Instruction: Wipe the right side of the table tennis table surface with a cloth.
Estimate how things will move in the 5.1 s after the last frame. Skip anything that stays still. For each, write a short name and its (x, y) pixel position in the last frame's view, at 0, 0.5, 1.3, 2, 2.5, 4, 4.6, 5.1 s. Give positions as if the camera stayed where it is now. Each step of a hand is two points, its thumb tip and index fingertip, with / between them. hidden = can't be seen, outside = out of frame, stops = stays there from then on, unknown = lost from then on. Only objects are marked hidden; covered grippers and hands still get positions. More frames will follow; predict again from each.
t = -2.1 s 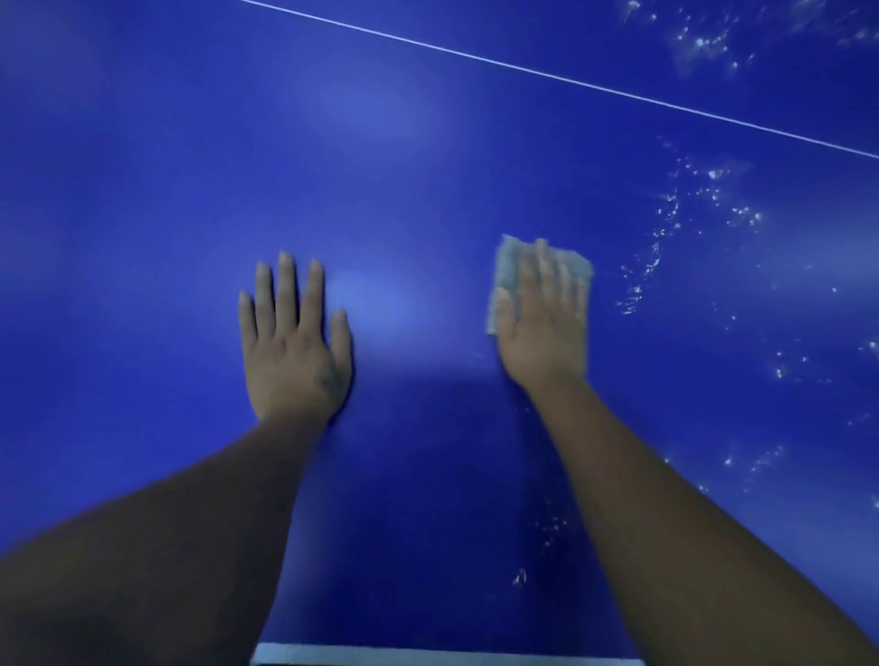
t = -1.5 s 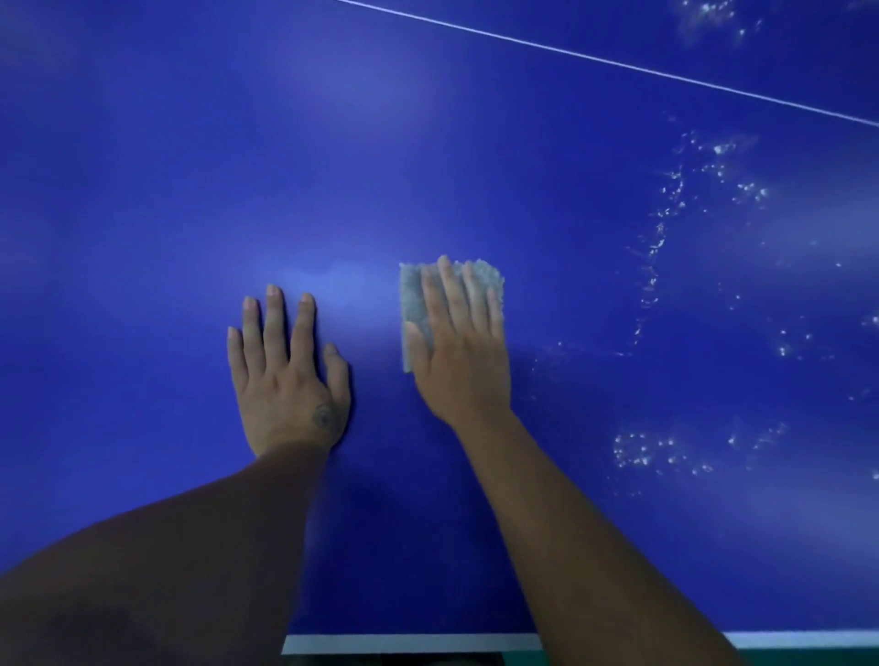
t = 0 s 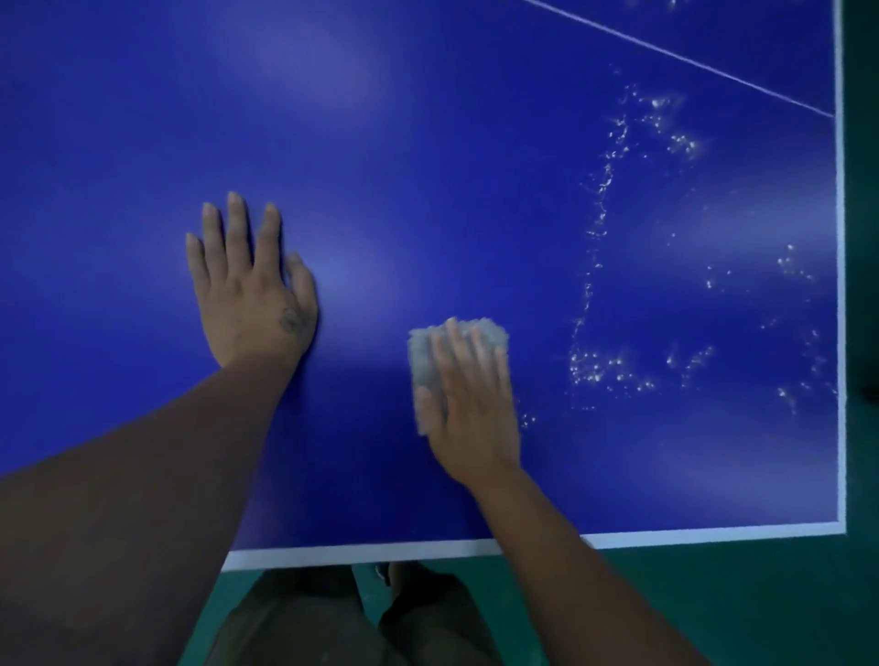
light blue folded cloth: (461, 376) (442, 405) (456, 505) (585, 465) (566, 458) (619, 265) (619, 231) (583, 184)
left hand: (290, 252)/(258, 204) (302, 379)/(273, 331) (299, 400)/(267, 355) (445, 360)/(388, 324) (445, 356)/(388, 320) (438, 355)/(386, 319) (442, 357)/(392, 319) (496, 204)/(462, 166)
right hand: (429, 382)/(444, 331) (409, 414)/(425, 361) (424, 531)/(427, 474) (555, 481)/(554, 434) (538, 485)/(533, 436) (594, 268)/(615, 228) (594, 230)/(617, 193) (558, 186)/(577, 143)

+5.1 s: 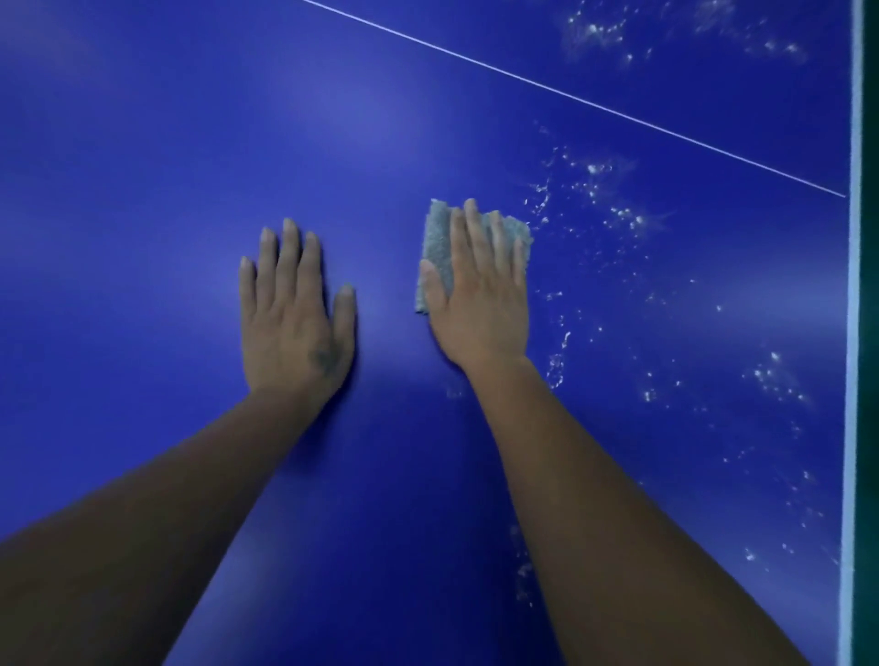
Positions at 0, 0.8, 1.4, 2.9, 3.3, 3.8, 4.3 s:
light blue folded cloth: (472, 261) (554, 206) (598, 159) (617, 295) (503, 254) (581, 329) (590, 391)
left hand: (338, 279)/(301, 230) (352, 246)/(323, 194) (352, 247)/(325, 194) (352, 248)/(324, 196) (351, 250)/(325, 198) stops
right hand: (435, 261)/(469, 212) (524, 203)/(559, 168) (574, 146)/(609, 124) (585, 290)/(624, 259) (468, 249)/(508, 214) (553, 318)/(594, 292) (558, 384)/(597, 348)

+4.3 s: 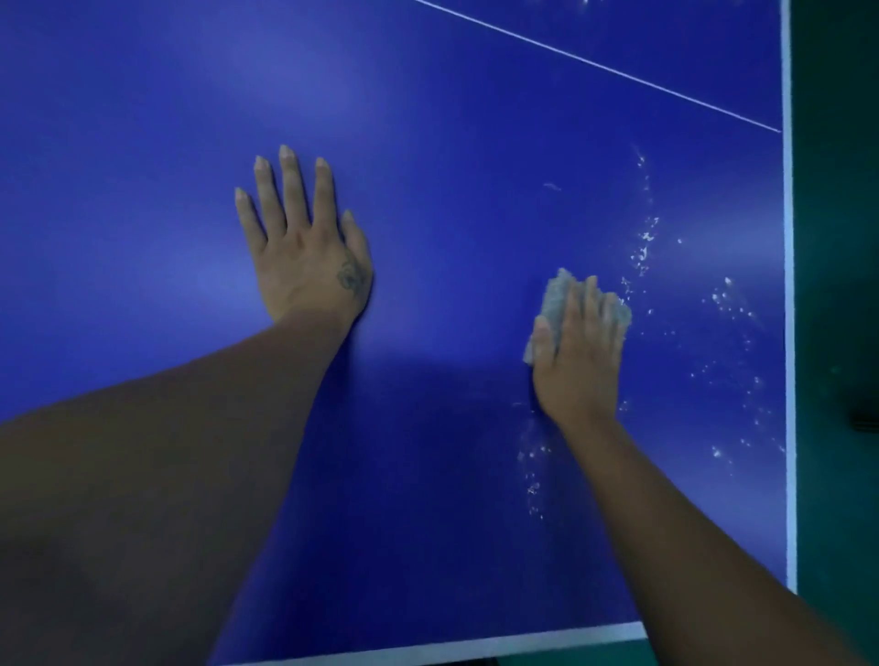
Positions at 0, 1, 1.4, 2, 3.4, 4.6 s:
light blue folded cloth: (577, 324) (485, 481) (589, 405) (626, 497) (626, 385) (582, 315)
left hand: (345, 213)/(310, 159) (347, 421)/(316, 368) (347, 422)/(320, 368) (374, 424)/(322, 376) (486, 396)/(436, 356) (484, 397)/(432, 357)
right hand: (548, 320)/(579, 285) (444, 497)/(460, 435) (559, 411)/(579, 362) (595, 503)/(600, 451) (605, 393)/(604, 343) (552, 322)/(566, 269)

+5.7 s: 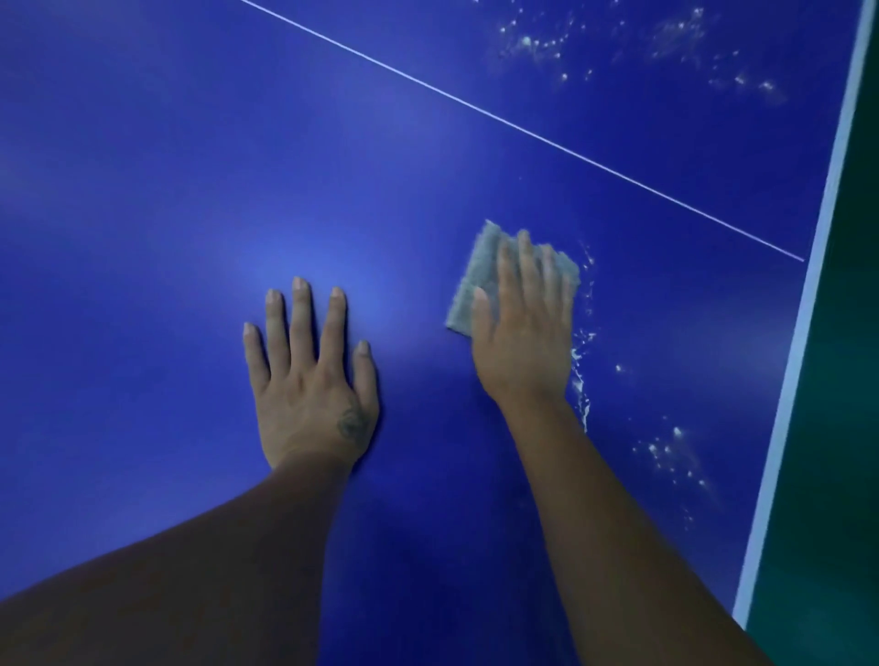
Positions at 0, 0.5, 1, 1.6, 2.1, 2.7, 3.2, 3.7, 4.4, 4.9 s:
light blue folded cloth: (514, 286) (454, 185) (637, 279) (496, 286) (488, 251) (622, 278) (611, 377) (578, 402) (659, 487) (568, 572)
left hand: (355, 342)/(322, 287) (353, 344)/(320, 289) (354, 345)/(321, 290) (353, 345)/(322, 291) (353, 343)/(322, 289) (354, 344)/(321, 291) (355, 344)/(320, 291) (353, 346)/(320, 291) (347, 543)/(319, 480) (347, 569)/(321, 511)
right hand: (488, 290)/(517, 245) (426, 184)/(460, 137) (615, 272)/(655, 243) (462, 290)/(501, 244) (452, 255)/(482, 204) (598, 278)/(630, 226) (580, 374)/(618, 336) (548, 396)/(577, 352) (630, 480)/(665, 435) (524, 576)/(538, 512)

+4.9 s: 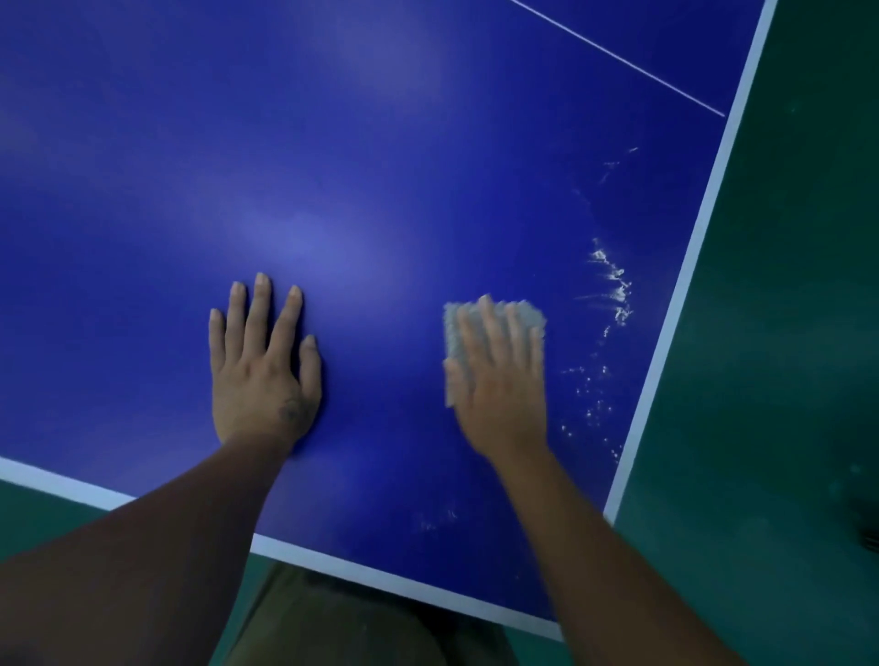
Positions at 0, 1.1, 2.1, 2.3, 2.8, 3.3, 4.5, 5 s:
light blue folded cloth: (494, 353) (413, 434) (559, 558) (568, 537) (597, 504) (573, 513) (558, 442) (612, 347)
left hand: (303, 333)/(280, 286) (299, 334)/(282, 287) (349, 433)/(309, 382) (369, 444)/(326, 393) (375, 445)/(332, 395) (441, 411)/(376, 393) (439, 405)/(376, 389) (439, 404)/(375, 388)
right hand: (456, 356)/(471, 308) (372, 444)/(382, 387) (526, 557)/(548, 509) (540, 534)/(570, 489) (565, 506)/(574, 455) (549, 540)/(535, 494) (537, 471)/(518, 428) (590, 367)/(568, 324)

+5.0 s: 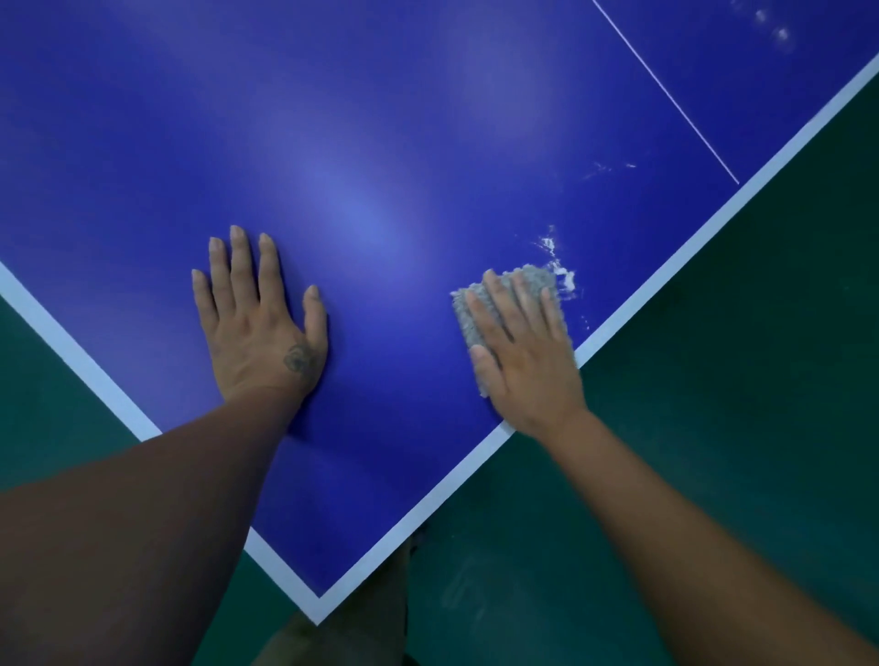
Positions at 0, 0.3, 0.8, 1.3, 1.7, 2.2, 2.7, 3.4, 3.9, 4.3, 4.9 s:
light blue folded cloth: (512, 328) (447, 289) (565, 327) (596, 310) (497, 255) (576, 284) (642, 171) (494, 324) (670, 242) (671, 222) (748, 144)
left hand: (305, 287)/(248, 236) (304, 287)/(250, 236) (306, 287)/(251, 237) (305, 286)/(250, 238) (305, 286)/(252, 236) (304, 286)/(253, 234) (304, 287)/(254, 238) (341, 273)/(289, 238) (381, 265)/(343, 222) (568, 153)/(518, 107) (571, 140)/(517, 105)
right hand: (482, 338)/(480, 285) (410, 291)/(419, 236) (534, 325)/(561, 278) (568, 306)/(593, 266) (461, 257)/(475, 205) (541, 287)/(561, 236) (613, 168)/(633, 126) (455, 339)/(463, 281) (636, 243)/(655, 199) (638, 232)/(643, 183) (717, 150)/(724, 106)

